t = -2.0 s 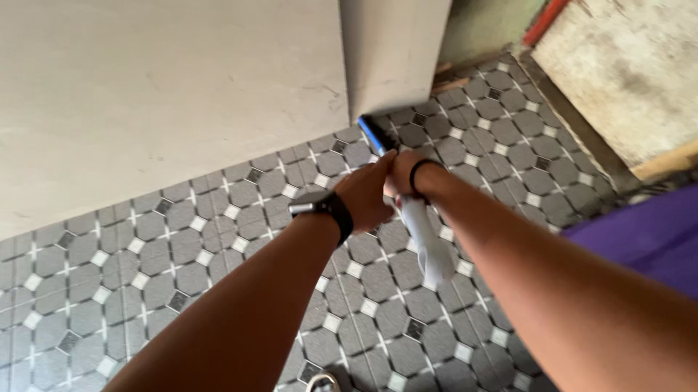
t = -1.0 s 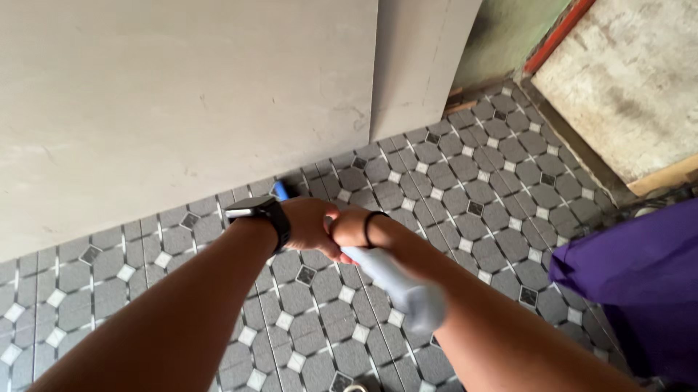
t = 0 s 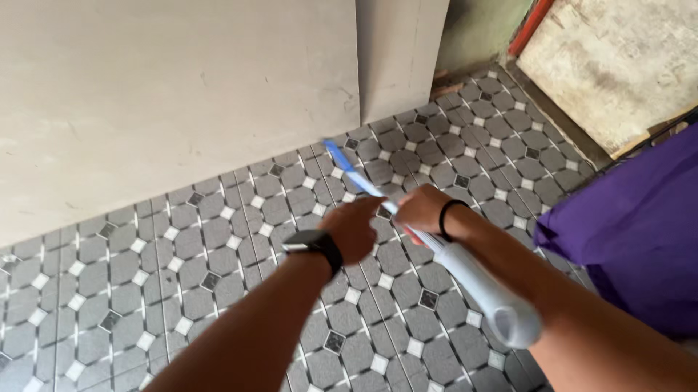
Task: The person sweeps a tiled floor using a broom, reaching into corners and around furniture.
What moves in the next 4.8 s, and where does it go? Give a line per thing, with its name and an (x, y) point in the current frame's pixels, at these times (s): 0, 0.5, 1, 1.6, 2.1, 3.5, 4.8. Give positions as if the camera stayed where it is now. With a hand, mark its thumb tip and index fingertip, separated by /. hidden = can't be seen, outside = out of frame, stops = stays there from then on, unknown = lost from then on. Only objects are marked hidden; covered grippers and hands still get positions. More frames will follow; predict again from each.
broom with blue head: (384, 203) (354, 258) (424, 268) (451, 296) (422, 336) (605, 299) outside
pale blue plastic handle grip: (491, 296) (478, 312) (482, 360) outside outside (604, 280) outside
left hand: (369, 229)/(380, 192) (371, 275)/(389, 242) (402, 297)/(436, 255) (375, 326)/(414, 293) (373, 367)/(410, 333) (681, 369)/(689, 277) outside
right hand: (398, 223)/(404, 229) (375, 262)/(383, 271) (423, 291)/(430, 288) (450, 324)/(461, 339) (433, 360)/(428, 351) (589, 253)/(586, 270) outside

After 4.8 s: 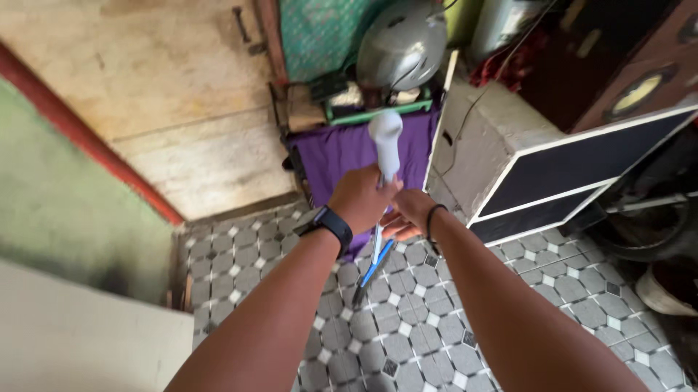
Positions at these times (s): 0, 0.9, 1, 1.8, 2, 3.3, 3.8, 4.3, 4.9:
broom with blue head: (380, 226) (379, 97) (373, 83) (341, 58) (358, 48) (403, 83) (477, 109) (525, 134) (546, 169)
pale blue plastic handle grip: (386, 139) outside outside outside outside (178, 76) (237, 101) outside (532, 59)
left hand: (399, 185)/(391, 179) (328, 5)/(336, 7) (296, 12)/(304, 19) outside outside/(269, 2) (376, 69)/(394, 73) (456, 94)/(476, 97) (522, 115)/(533, 122) (588, 117)/(596, 119)
right hand: (392, 196)/(389, 209) (390, 111)/(397, 104) (389, 100)/(394, 92) (382, 89)/(394, 80) (380, 73)/(391, 64) (413, 87)/(425, 82) (474, 121)/(482, 97) (508, 149)/(518, 143) (531, 193)/(543, 187)

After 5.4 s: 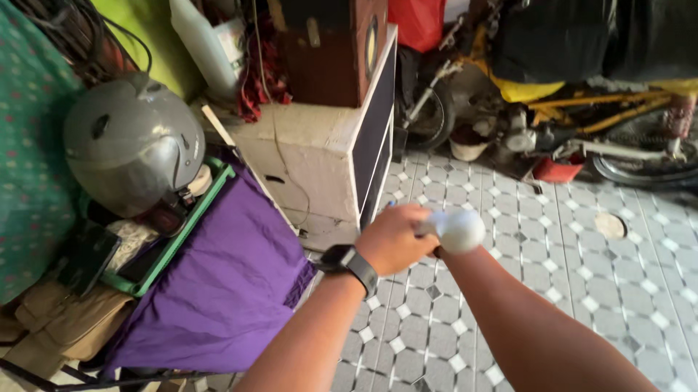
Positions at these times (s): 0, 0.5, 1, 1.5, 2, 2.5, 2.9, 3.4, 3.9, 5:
broom with blue head: (414, 223) (365, 313) (392, 324) (409, 315) (439, 315) (448, 286) (474, 263) (489, 259) (447, 223) (478, 186)
pale blue plastic handle grip: (453, 229) outside outside outside outside (463, 361) (461, 319) (451, 309) (470, 257) (512, 191)
left hand: (438, 236)/(438, 228) (374, 349)/(376, 344) (386, 375)/(377, 357) (396, 371)/(393, 362) (430, 375)/(427, 369) (455, 335)/(461, 311) (496, 310)/(485, 287) (487, 289)/(481, 277) (480, 244)/(474, 238) (508, 187)/(501, 186)
right hand: (406, 224)/(400, 217) (370, 312)/(373, 309) (396, 323)/(400, 324) (414, 329)/(420, 329) (443, 331)/(446, 333) (446, 291)/(442, 295) (455, 275)/(453, 283) (462, 269)/(456, 274) (436, 233)/(434, 238) (495, 209)/(499, 204)

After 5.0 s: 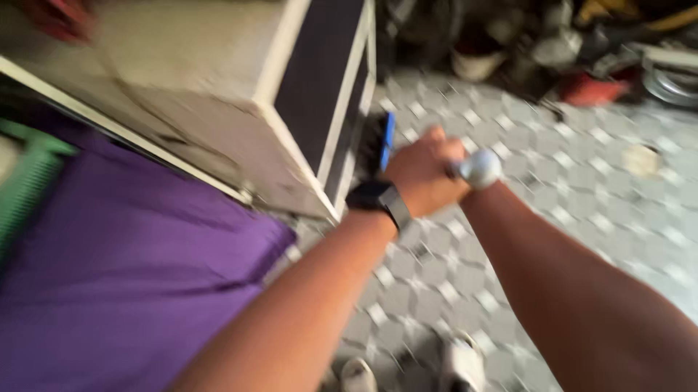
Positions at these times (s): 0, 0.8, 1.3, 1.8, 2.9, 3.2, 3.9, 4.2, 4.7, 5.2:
broom with blue head: (420, 158) (426, 103) (455, 112) (471, 123) (514, 125) (579, 138) (539, 161) (602, 143) (559, 123) (585, 124)
pale blue plastic handle grip: (478, 168) (452, 32) (509, 131) (517, 151) (578, 164) (583, 183) (656, 209) (675, 206) (645, 174) outside
left hand: (468, 171)/(456, 165) (467, 56)/(462, 35) (490, 127)/(493, 111) (525, 130)/(518, 126) (582, 145)/(588, 134) (583, 176)/(605, 135) (436, 1)/(421, 35) (446, 12)/(435, 46) (509, 12)/(496, 46) (530, 13)/(517, 49)
right hand: (451, 190)/(458, 184) (414, 83)/(416, 86) (438, 112)/(440, 115) (449, 127)/(451, 131) (490, 144)/(492, 150) (543, 151)/(548, 159) (547, 158)/(543, 170) (598, 155)/(607, 163) (555, 124)/(552, 134) (592, 137)/(585, 146)

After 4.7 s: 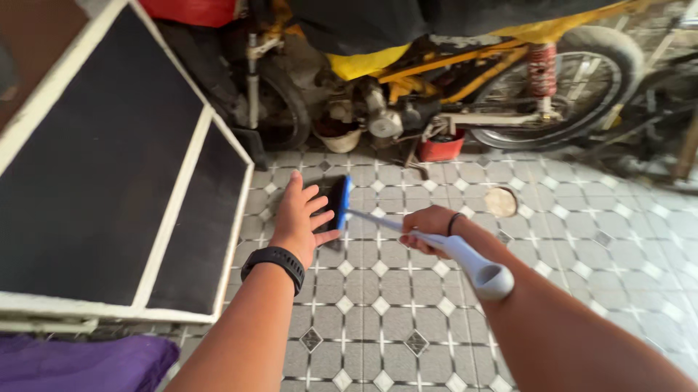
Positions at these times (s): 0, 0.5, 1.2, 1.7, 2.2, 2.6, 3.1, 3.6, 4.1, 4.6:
broom with blue head: (406, 230) (416, 233) (395, 212) (287, 235) (210, 238) (220, 241) (285, 256) (329, 233) (384, 217) (454, 210)
pale blue plastic handle grip: (480, 268) (518, 297) (402, 258) (117, 176) outside outside outside stops
left hand: (292, 174)/(313, 189) (311, 172)/(332, 187) (430, 231)/(425, 228) (163, 177)/(152, 184) outside outside (149, 223)/(150, 205) (274, 227)/(267, 209) (305, 182)/(305, 188) (350, 185)/(354, 202)
right hand: (403, 231)/(404, 240) (424, 244)/(424, 252) (383, 202)/(382, 211) (270, 180)/(259, 209) (189, 177)/(182, 213) (183, 202)/(192, 233) (297, 257)/(299, 266) (333, 245)/(341, 252) (388, 229)/(396, 230) (459, 217)/(465, 223)

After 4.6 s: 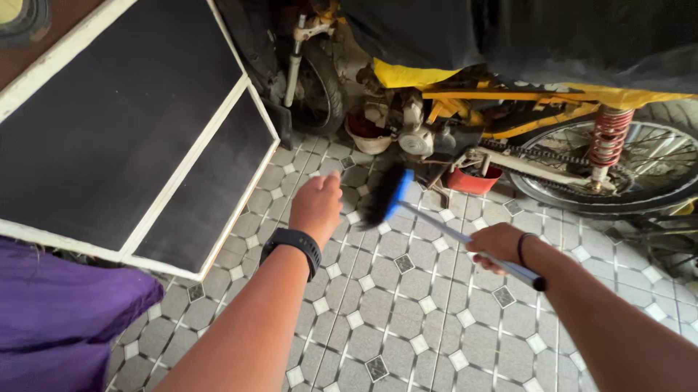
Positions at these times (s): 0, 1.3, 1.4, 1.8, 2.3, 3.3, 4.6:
broom with blue head: (458, 235) (634, 293) (641, 287) outside outside outside (489, 237)
left hand: (334, 176)/(337, 196) (573, 266)/(548, 245) (597, 268)/(571, 246) (683, 273)/(659, 245) outside outside (600, 275)/(555, 262)
right hand: (461, 246)/(465, 254) (645, 303)/(654, 313) (653, 300)/(664, 312) outside outside outside (503, 232)/(521, 231)

